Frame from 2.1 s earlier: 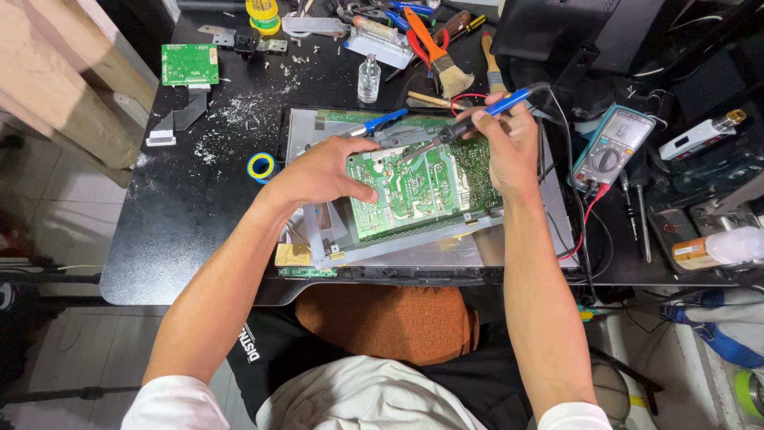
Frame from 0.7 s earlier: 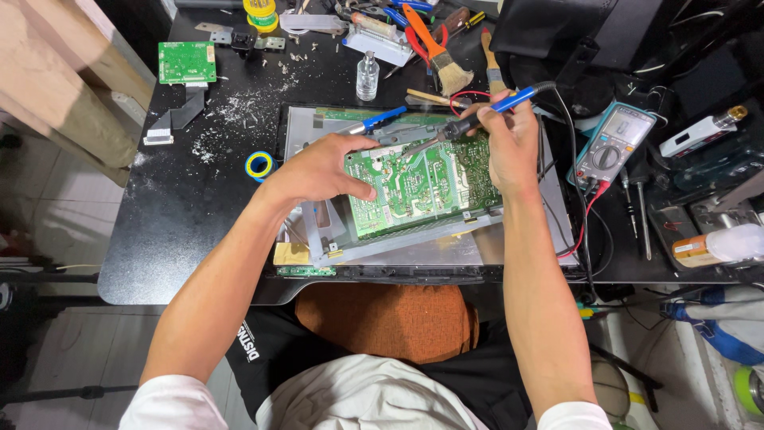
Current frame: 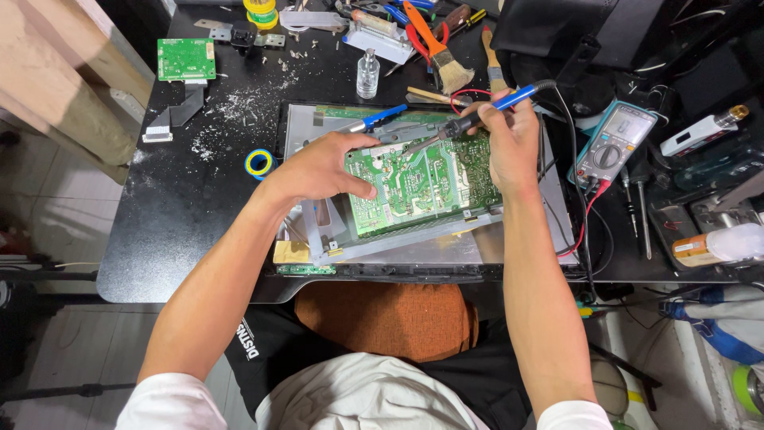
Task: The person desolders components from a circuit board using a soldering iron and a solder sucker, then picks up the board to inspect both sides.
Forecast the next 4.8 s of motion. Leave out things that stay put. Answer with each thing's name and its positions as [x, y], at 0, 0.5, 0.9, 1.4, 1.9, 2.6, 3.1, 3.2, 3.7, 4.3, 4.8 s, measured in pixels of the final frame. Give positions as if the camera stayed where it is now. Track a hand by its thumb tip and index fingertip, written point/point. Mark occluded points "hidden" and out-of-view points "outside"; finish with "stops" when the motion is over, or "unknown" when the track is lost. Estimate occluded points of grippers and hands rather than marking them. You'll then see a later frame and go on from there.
blue-handled soldering iron: [480, 115] [480, 114] [471, 117] [471, 116] [471, 116] [479, 116] [493, 113] stops
left hand: [371, 198]/[378, 146] [370, 197]/[377, 145] [372, 198]/[378, 147] [371, 198]/[379, 150] [371, 196]/[381, 154] [372, 197]/[380, 150] [376, 176]/[376, 127] [378, 170]/[375, 125] [382, 167]/[390, 148] [377, 128]/[396, 148] [379, 140]/[389, 143]
right hand: [484, 107]/[491, 100] [483, 105]/[492, 99] [474, 109]/[483, 101] [475, 111]/[484, 102] [475, 110]/[485, 100] [480, 108]/[489, 100] [502, 103]/[511, 99] [509, 102]/[519, 94] [515, 98]/[522, 95] [510, 98]/[519, 91] [508, 99]/[517, 92]

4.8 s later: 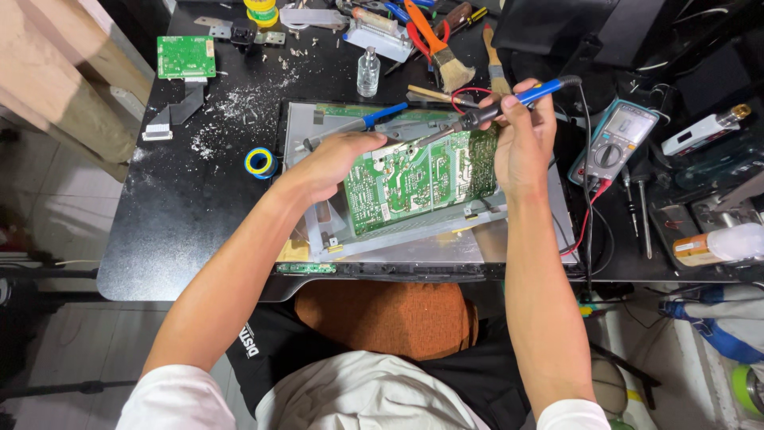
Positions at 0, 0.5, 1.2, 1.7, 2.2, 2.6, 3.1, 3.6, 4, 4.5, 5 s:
blue-handled soldering iron: [497, 109] [495, 108] [490, 110] [486, 112] [487, 111] [488, 111] [488, 112] [490, 113] [481, 119] stops
left hand: [380, 137]/[390, 141] [386, 124]/[389, 147] [397, 133]/[382, 162] [395, 133]/[384, 161] [396, 134]/[382, 159] [395, 135]/[380, 159] [395, 134]/[383, 157] [393, 136]/[385, 156] [394, 135]/[392, 151] [399, 135]/[392, 154] [398, 137]/[387, 158]
right hand: [509, 96]/[519, 89] [507, 98]/[517, 90] [498, 97]/[506, 88] [492, 100]/[500, 90] [489, 105]/[502, 91] [490, 106]/[505, 100] [490, 109]/[504, 97] [493, 110]/[506, 98] [483, 114]/[495, 104] stops

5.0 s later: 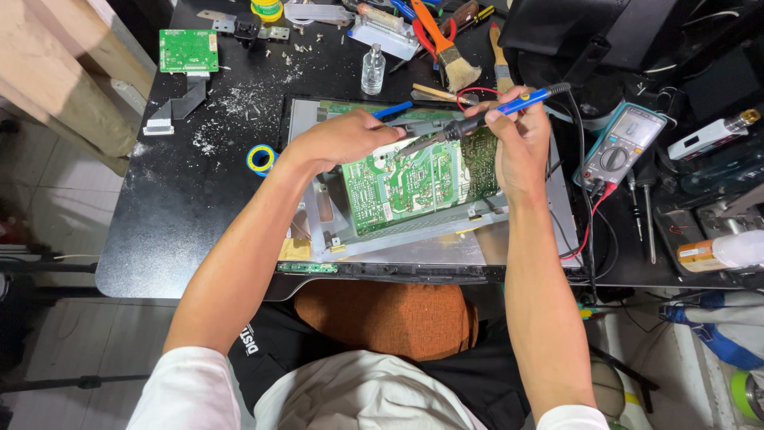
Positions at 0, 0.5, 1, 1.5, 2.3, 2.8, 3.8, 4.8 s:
blue-handled soldering iron: [487, 116] [494, 114] [494, 114] [485, 117] [492, 117] [498, 116] [494, 114] [504, 113]
left hand: [403, 135]/[391, 156] [402, 134]/[390, 155] [398, 134]/[401, 145] [400, 133]/[402, 146] [401, 136]/[395, 153] [400, 135]/[403, 145] [374, 186]/[383, 148] [381, 157]/[404, 146]
right hand: [488, 113]/[502, 102] [498, 110]/[512, 102] [495, 109]/[511, 102] [489, 112]/[500, 104] [496, 111]/[507, 102] [505, 110]/[517, 101] [498, 109]/[511, 101] [515, 107]/[527, 98]

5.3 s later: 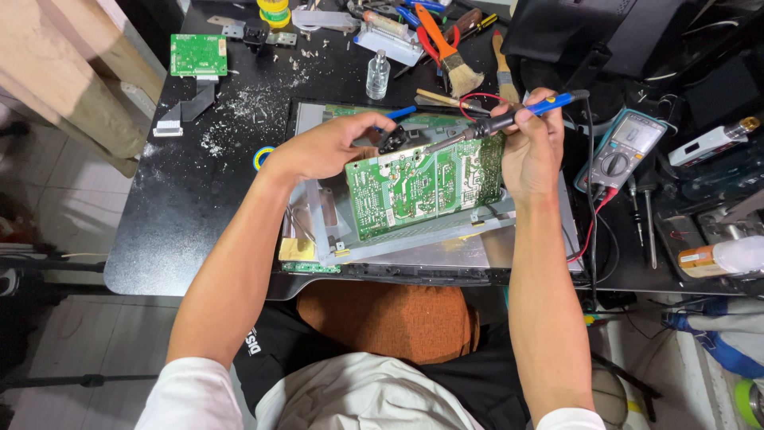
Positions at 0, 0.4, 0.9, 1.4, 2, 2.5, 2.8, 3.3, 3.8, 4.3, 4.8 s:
blue-handled soldering iron: [511, 117] [511, 113] [505, 113] [499, 115] [507, 104] [504, 105] [505, 103] [515, 97] [491, 77] [494, 82] [496, 84]
blue and silver solder sucker: [392, 115] [392, 115] [392, 115] [392, 115] [392, 115] [392, 115] [392, 115] [392, 115] [392, 115] [392, 115] [376, 122]
black power socket: [394, 140] [372, 83] [365, 78] [361, 76] [296, 84] [301, 112] [307, 112] stops
left hand: [380, 155]/[394, 133] [373, 115]/[373, 72] [369, 113]/[364, 67] [369, 109]/[355, 69] [312, 98]/[302, 66] [311, 131]/[303, 105] [300, 102]/[295, 72] [371, 154]/[367, 134] [296, 163]/[291, 144] [280, 174]/[281, 143] [339, 135]/[350, 112]
right hand: [521, 111]/[533, 102] [519, 107]/[529, 101] [511, 106]/[521, 100] [505, 106]/[515, 101] [515, 99]/[525, 97] [510, 99]/[521, 97] [515, 98]/[524, 95] [526, 95]/[533, 83] [506, 69]/[526, 53] [511, 71]/[546, 49] [511, 78]/[564, 54]

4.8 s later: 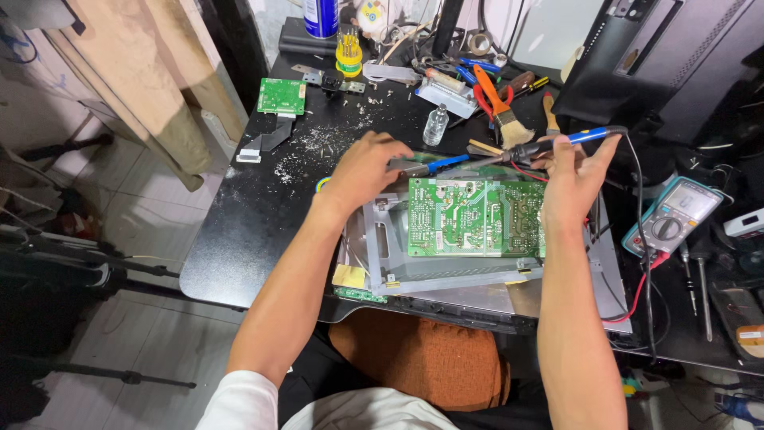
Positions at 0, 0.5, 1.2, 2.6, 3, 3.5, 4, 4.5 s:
blue-handled soldering iron: [547, 145] [540, 155] [536, 160] stops
blue and silver solder sucker: [427, 166] [418, 131] [400, 114] [409, 131] [412, 131] [412, 132] [431, 148] [436, 152]
left hand: [395, 175]/[408, 156] [402, 153]/[411, 130] [404, 113]/[410, 101] [416, 130]/[420, 117] [421, 134]/[426, 119] [421, 136]/[427, 121] [449, 157]/[447, 139] [455, 162]/[452, 145]
right hand: [562, 141]/[616, 125] [553, 151]/[592, 126] [544, 154]/[588, 131] stops

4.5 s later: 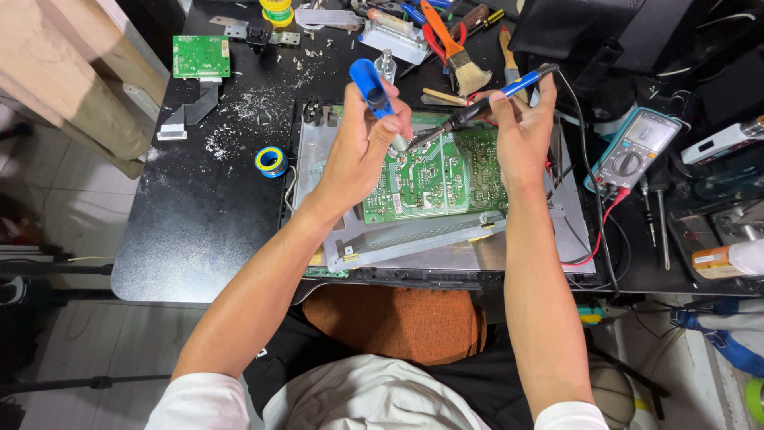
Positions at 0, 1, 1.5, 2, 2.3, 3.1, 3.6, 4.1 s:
blue-handled soldering iron: [486, 103] [513, 92] [509, 92] [509, 92] [493, 101] [487, 107] stops
blue and silver solder sucker: [381, 106] [232, 69] [222, 67] [217, 69] [245, 56] [343, 88] [347, 90] [336, 85]
left hand: [397, 116]/[393, 96] [172, 54]/[243, 78] [212, 59]/[236, 65] [204, 60]/[226, 57] [247, 51]/[248, 32] [343, 88]/[345, 69] [351, 93]/[353, 73] [338, 86]/[340, 68]
right hand: [497, 96]/[543, 65] [522, 88]/[576, 61] [519, 87]/[572, 62] [517, 87]/[571, 63] [501, 98]/[545, 67] [498, 99]/[544, 70] stops

